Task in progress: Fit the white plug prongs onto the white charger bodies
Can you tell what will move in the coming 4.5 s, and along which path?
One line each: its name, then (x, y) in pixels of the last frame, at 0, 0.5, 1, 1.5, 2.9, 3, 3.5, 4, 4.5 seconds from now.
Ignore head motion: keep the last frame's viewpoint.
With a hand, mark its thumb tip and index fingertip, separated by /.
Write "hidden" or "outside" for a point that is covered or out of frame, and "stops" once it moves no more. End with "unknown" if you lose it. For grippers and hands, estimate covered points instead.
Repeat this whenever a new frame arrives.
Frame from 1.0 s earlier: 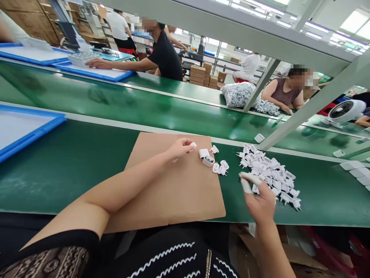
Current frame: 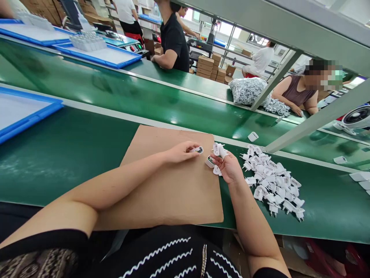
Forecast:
white charger body: (197, 150) (193, 156) (190, 156) (193, 161) (182, 157) (183, 158) (190, 145) (183, 115) (136, 105)
white charger body: (253, 137) (253, 137) (253, 137) (253, 137) (253, 137) (253, 137) (253, 137) (253, 137) (199, 131)
white plug prong cap: (222, 152) (200, 153) (191, 157) (190, 153) (176, 153) (177, 154) (192, 144) (184, 111) (134, 100)
white plug prong cap: (217, 147) (217, 147) (217, 147) (217, 147) (217, 147) (217, 147) (217, 147) (221, 154) (229, 150)
left hand: (201, 156)/(203, 150) (197, 163)/(198, 156) (194, 164)/(199, 153) (195, 169)/(199, 162) (197, 167)/(196, 163) (197, 167)/(195, 162) (195, 151)/(194, 146) (188, 119)/(180, 109) (201, 135)/(201, 130)
right hand: (217, 149)/(217, 149) (204, 155)/(205, 152) (200, 160)/(199, 156) (204, 159)/(200, 153) (206, 164)/(199, 164) (206, 164)/(199, 164) unknown

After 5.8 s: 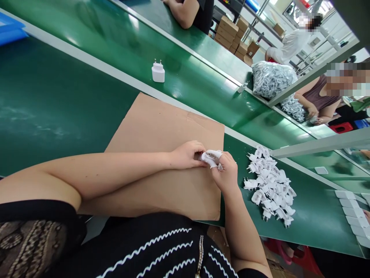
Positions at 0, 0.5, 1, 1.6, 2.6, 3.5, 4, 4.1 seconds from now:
white charger body: (205, 157) (204, 161) (220, 164) (201, 96) (121, 56) stops
white charger body: (219, 157) (219, 157) (219, 157) (219, 157) (204, 152) (200, 151) (202, 153) (202, 155)
white plug prong cap: (209, 158) (209, 160) (220, 161) (201, 91) (117, 44) stops
white plug prong cap: hidden hidden hidden (239, 164) (221, 155) (205, 152) stops
left hand: (209, 165)/(205, 159) (208, 164)/(204, 160) (209, 158)/(207, 151) (200, 104)/(196, 87) (206, 159)/(208, 150) (205, 159)/(203, 156) stops
right hand: (214, 161)/(207, 155) (216, 164)/(211, 161) (226, 156)/(227, 145) (237, 164)/(232, 154) (218, 152)/(220, 148) (215, 155)/(209, 155) (214, 154)/(209, 153) (213, 154)/(208, 151)

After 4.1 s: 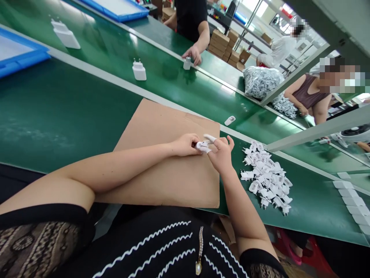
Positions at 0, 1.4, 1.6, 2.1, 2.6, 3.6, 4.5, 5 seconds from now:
white charger body: (200, 146) (78, 33) stops
white charger body: (230, 120) (215, 135) (212, 144) (210, 143) (211, 144) (182, 96) (131, 69) (91, 47)
white charger body: (312, 157) (312, 157) (312, 157) (312, 157) (312, 157) (312, 157) (240, 117) (228, 146)
white plug prong cap: (204, 146) (178, 83) stops
white plug prong cap: hidden (225, 145) (222, 145) (212, 145) (213, 145) (182, 92) (131, 63) (86, 38)
white plug prong cap: (225, 164) (225, 164) (225, 164) hidden hidden (229, 149) (234, 141) (231, 142)
left hand: (204, 152)/(202, 150) (216, 141)/(210, 131) (214, 155)/(208, 144) (214, 152)/(208, 148) (215, 152)/(208, 148) (206, 104)/(200, 86) (232, 120)/(230, 114) (206, 144)/(214, 141)
right hand: (210, 148)/(206, 146) (224, 144)/(225, 141) (223, 144)/(222, 140) (218, 149)/(211, 143) (218, 150)/(212, 145) (229, 150)/(229, 143) (233, 144)/(233, 137) (229, 143)/(229, 137)

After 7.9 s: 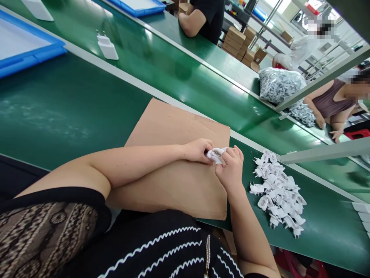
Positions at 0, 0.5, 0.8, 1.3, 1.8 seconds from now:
white charger body: (210, 154) (209, 151) (211, 148) (212, 148) (216, 146)
white plug prong cap: (214, 154) (207, 157) (211, 151) (209, 146) (234, 149)
left hand: (211, 163)/(209, 160) (213, 163)/(210, 157) (213, 157)/(214, 152) (214, 142)/(215, 148) (218, 156)/(219, 147)
right hand: (220, 161)/(214, 159) (219, 156)/(217, 152) (218, 156)/(218, 147) (218, 157)/(220, 147) (220, 153)/(222, 144)

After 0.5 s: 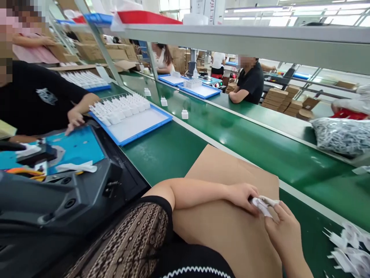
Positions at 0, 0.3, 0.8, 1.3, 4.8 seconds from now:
white charger body: (256, 202) (258, 199) (260, 200) (260, 198) (215, 128)
white plug prong cap: (261, 204) (264, 201) (263, 198) (278, 203) (215, 124)
left hand: (260, 219)/(256, 210) (261, 211)/(261, 206) (261, 193)/(262, 201) (267, 211)/(267, 200) (235, 192)/(247, 181)
right hand: (268, 212)/(264, 206) (266, 211)/(266, 200) (266, 213)/(269, 202) (269, 208)/(271, 198) (284, 212)/(276, 206)

